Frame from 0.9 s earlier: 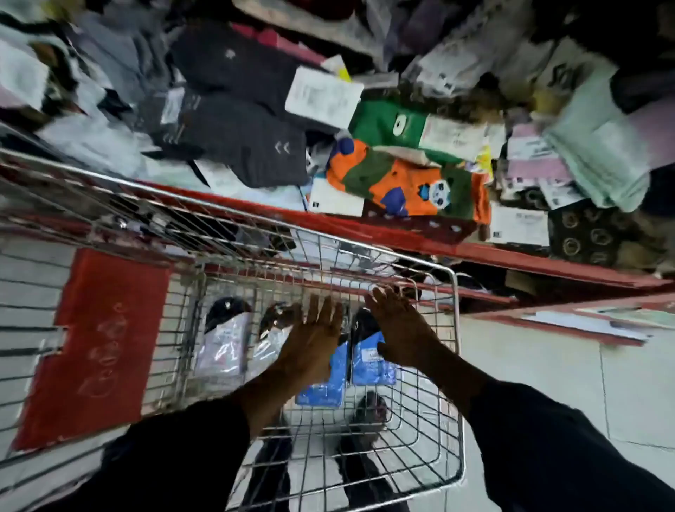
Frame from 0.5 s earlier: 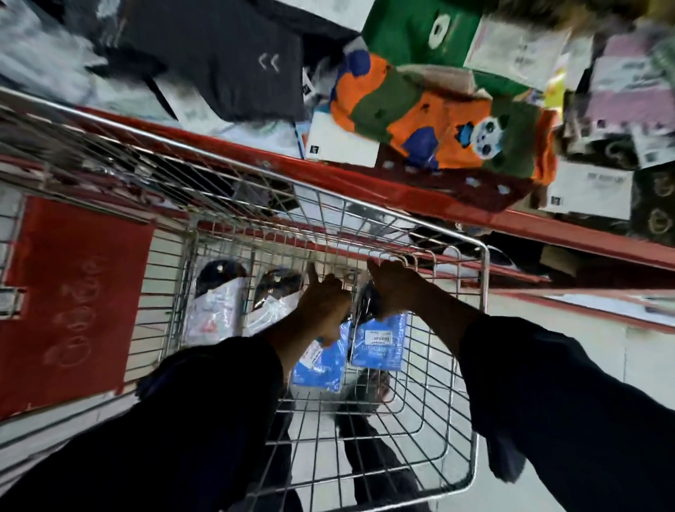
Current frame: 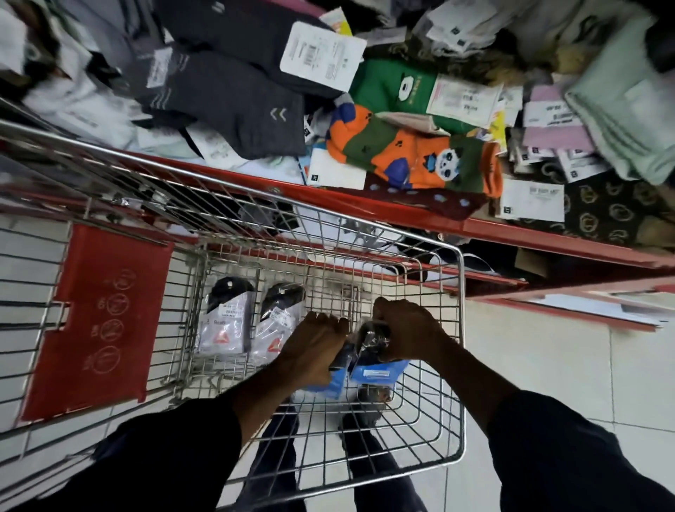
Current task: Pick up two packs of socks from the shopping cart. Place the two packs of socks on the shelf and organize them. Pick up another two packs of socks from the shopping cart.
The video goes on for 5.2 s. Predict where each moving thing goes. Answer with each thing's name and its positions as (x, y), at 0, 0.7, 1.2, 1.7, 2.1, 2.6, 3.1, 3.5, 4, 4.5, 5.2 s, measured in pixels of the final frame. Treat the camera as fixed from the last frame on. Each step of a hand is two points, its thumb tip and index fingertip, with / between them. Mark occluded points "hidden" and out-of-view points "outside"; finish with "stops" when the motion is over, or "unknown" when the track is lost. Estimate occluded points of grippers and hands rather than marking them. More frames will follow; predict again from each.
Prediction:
blue and black sock pack: (377, 355) (434, 116) hidden hidden hidden hidden hidden hidden hidden hidden hidden
white and black Reebok sock pack: (227, 317) (227, 317) (227, 317) (227, 317) (227, 317) (227, 317) (227, 317) (227, 317) (227, 317) (216, 342) outside
white and black Reebok sock pack: (278, 320) (278, 320) (278, 320) (278, 320) (278, 320) (278, 320) (278, 320) (278, 320) (278, 320) (271, 344) (133, 189)
left hand: (324, 367)/(334, 327) (66, 182)/outside unknown
right hand: (375, 358)/(381, 317) (443, 138)/outside unknown

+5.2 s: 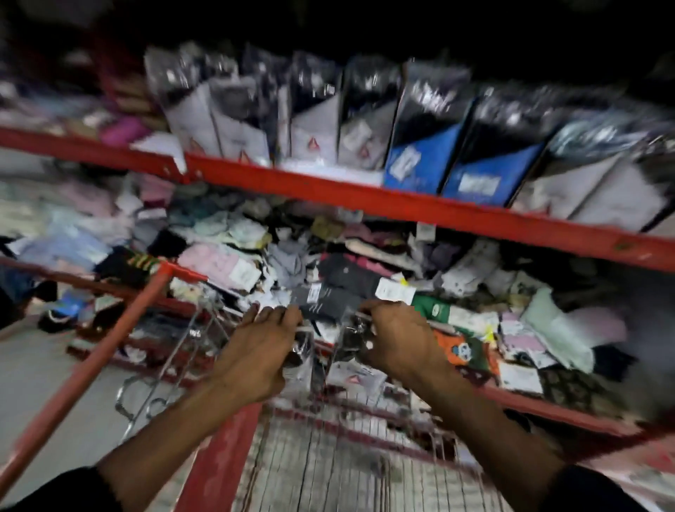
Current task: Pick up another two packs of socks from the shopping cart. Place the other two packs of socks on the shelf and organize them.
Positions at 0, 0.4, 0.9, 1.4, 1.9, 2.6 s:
white and black Reebok sock pack: (295, 364) (280, 214) (267, 94) (284, 95) (297, 112) (304, 133)
white and black Reebok sock pack: (356, 357) (361, 210) (348, 105) (357, 128) (358, 131) (344, 130)
left hand: (279, 369)/(295, 318) (260, 198)/(291, 137) (260, 77)/(297, 12) (283, 80)/(312, 29) (299, 104)/(325, 57) (309, 122)/(338, 46)
right hand: (356, 345)/(359, 319) (366, 200)/(372, 147) (343, 102)/(356, 36) (349, 126)/(360, 86) (361, 123)/(363, 74) (355, 124)/(369, 55)

